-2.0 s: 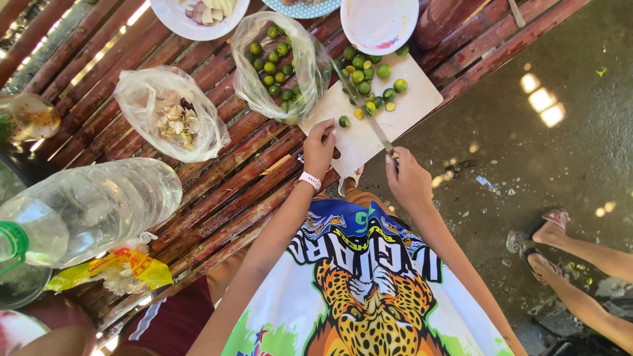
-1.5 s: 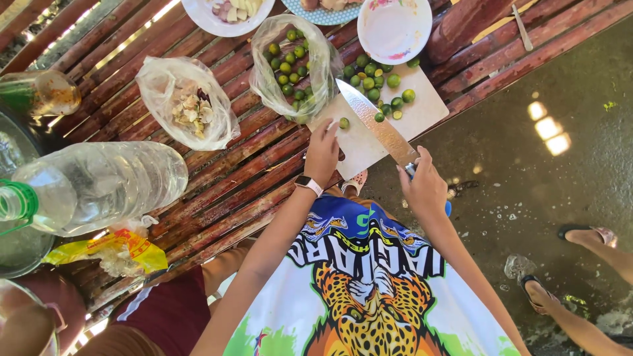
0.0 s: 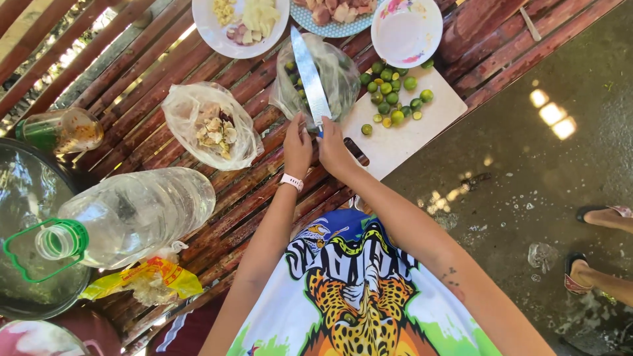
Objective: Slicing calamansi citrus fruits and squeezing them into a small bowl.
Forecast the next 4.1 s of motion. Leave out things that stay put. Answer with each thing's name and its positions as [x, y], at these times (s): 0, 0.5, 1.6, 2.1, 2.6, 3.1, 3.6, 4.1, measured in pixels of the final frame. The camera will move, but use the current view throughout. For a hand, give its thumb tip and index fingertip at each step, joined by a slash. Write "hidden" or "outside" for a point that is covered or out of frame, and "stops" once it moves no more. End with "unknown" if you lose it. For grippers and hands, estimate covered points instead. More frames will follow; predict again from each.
blue-handled kitchen knife: [315, 97] [313, 96] [309, 99] [297, 110] stops
small white floral bowl: [407, 31] [407, 31] [350, 166] stops
green calamansi fruit: [367, 130] [367, 130] [367, 130] [394, 138] [372, 154] [366, 157] [360, 160] hidden
left hand: [304, 131]/[300, 114] [333, 144]/[334, 127] [306, 157]/[300, 152] [328, 179]/[324, 177] [332, 174]/[328, 170] [332, 173]/[330, 175] stops
right hand: [322, 140]/[326, 116] [416, 108]/[419, 107] [385, 166]/[390, 167] [386, 145]/[392, 129] [367, 163]/[372, 153] [361, 163]/[369, 160] [363, 165]/[368, 161] [354, 162]/[364, 165]

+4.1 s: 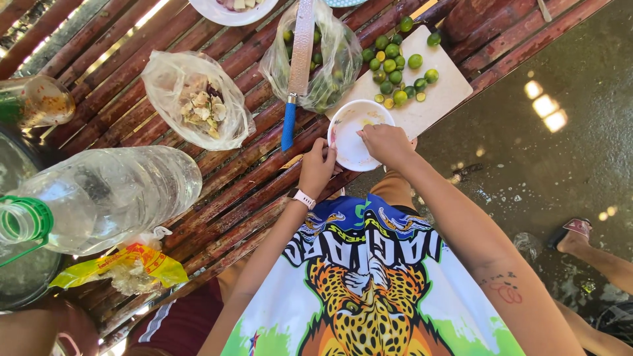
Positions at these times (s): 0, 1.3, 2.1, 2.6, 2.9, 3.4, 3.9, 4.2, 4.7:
plastic bag of peel scraps: [198, 101] [198, 101] [198, 101] [198, 101] [198, 101] [198, 101] [201, 110] [208, 95] [308, 54]
green calamansi fruit: hidden [374, 127] [368, 131] [377, 121] [376, 130] [362, 130] [221, 120] hidden hidden
left hand: [335, 146]/[333, 149] [335, 144]/[332, 147] [338, 144]/[333, 147] [337, 145]/[334, 147] [334, 146]/[333, 146] [303, 133]/[301, 131] [194, 121]/[181, 108] [183, 110]/[166, 85] [313, 111]/[289, 88]
right hand: [360, 134]/[370, 137] [368, 133]/[370, 131] [364, 135]/[376, 143] [377, 123]/[381, 123] [375, 132]/[379, 128] [356, 129]/[358, 123] [235, 107]/[245, 72] [243, 84]/[247, 82] [334, 10]/outside

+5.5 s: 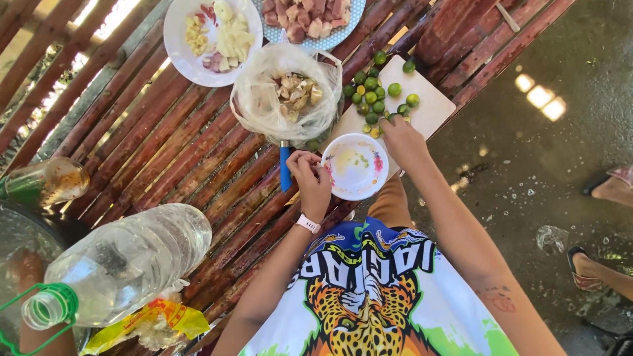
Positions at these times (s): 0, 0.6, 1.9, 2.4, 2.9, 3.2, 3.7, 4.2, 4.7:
green calamansi fruit: [384, 121] [365, 144] [359, 151] [359, 146] [363, 150] [363, 149] [358, 146] [363, 150] [362, 151]
left hand: [318, 166]/[314, 161] [357, 160]/[350, 136] [330, 166]/[324, 157] [330, 163]/[325, 154] stops
right hand: [385, 138]/[380, 124] [378, 139]/[371, 142] [364, 156]/[370, 152] [359, 152]/[369, 153] [358, 156]/[360, 151] [363, 154]/[371, 153] [358, 148]/[367, 153] [356, 153]/[360, 156] [354, 155]/[362, 163]

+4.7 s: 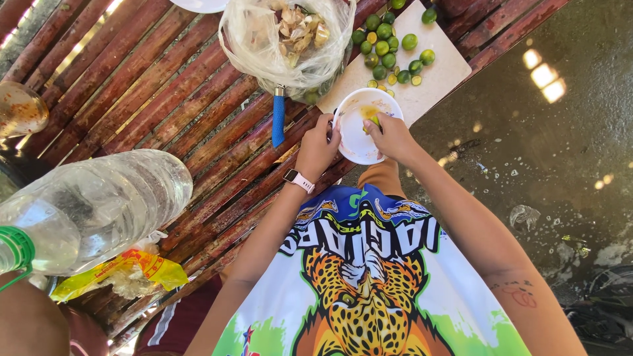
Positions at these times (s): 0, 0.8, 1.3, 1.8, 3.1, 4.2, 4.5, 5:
green calamansi fruit: [374, 120] [380, 119] [342, 77] [299, 27] stops
green calamansi fruit: [404, 77] [404, 77] [404, 77] [404, 77] [371, 121] [362, 125] [363, 120] [360, 119]
left hand: [339, 128]/[334, 117] [339, 128]/[333, 118] [338, 128]/[333, 118] [334, 126]/[330, 117] [335, 127]/[330, 119] [349, 133]/[352, 128] [349, 128]/[353, 119] [354, 129]/[353, 127]
right hand: [365, 124]/[371, 133] [369, 119]/[371, 124] [376, 127]/[377, 119] [340, 53]/[341, 37] [366, 128]/[372, 120] [360, 137]/[367, 123] [362, 130]/[370, 121] [366, 128]/[374, 124]

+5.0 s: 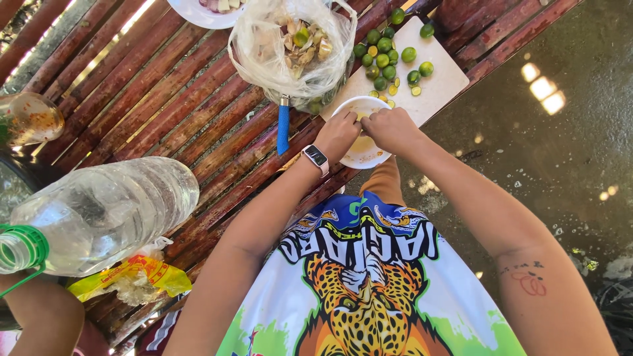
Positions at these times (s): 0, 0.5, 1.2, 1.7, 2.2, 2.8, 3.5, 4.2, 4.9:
green calamansi fruit: [360, 123] [358, 124] [370, 129] [371, 124] [372, 118] [373, 117] [354, 95] [312, 63] [312, 63]
green calamansi fruit: [413, 77] [413, 77] [413, 77] [413, 77] [413, 77] [413, 77] [413, 77] [414, 74] [370, 123]
left hand: [354, 131]/[353, 130] [354, 128]/[355, 128] [297, 50]/[298, 24] [333, 140]/[337, 120] [334, 137]/[337, 118] [335, 137]/[336, 118] [332, 137]/[336, 114] [334, 136]/[334, 116] [340, 133]/[339, 114]
right hand: [366, 131]/[373, 128] [367, 131]/[368, 129] [374, 133]/[379, 129] [362, 128]/[378, 135] [370, 125]/[378, 127] [370, 119]/[378, 126] [345, 99]/[358, 93] [410, 83]/[418, 67] [369, 130]/[366, 115]

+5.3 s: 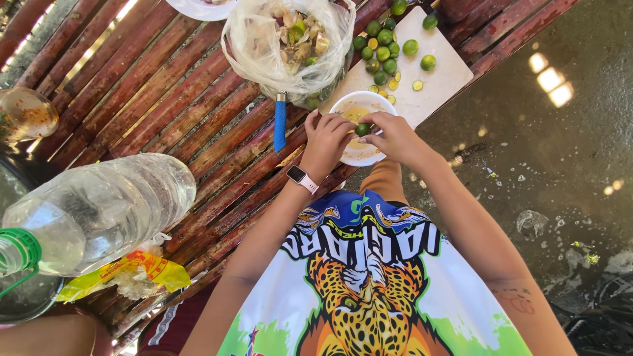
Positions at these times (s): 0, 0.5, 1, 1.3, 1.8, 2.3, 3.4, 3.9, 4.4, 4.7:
left hand: [352, 136]/[353, 128] [341, 129]/[343, 127] [345, 128]/[347, 126] [341, 97]/[341, 90] [312, 91]/[317, 72] [329, 138]/[332, 116] [326, 138]/[327, 114] [352, 139]/[357, 123] [353, 142]/[355, 132] [335, 140]/[334, 120]
right hand: [360, 141]/[362, 122] [366, 138]/[373, 125] [365, 135]/[372, 127] [367, 131]/[371, 123] [362, 132]/[363, 114] [362, 134]/[373, 127] [366, 120]/[362, 126] [366, 128]/[357, 126] [361, 137]/[353, 137] [359, 131]/[369, 128]

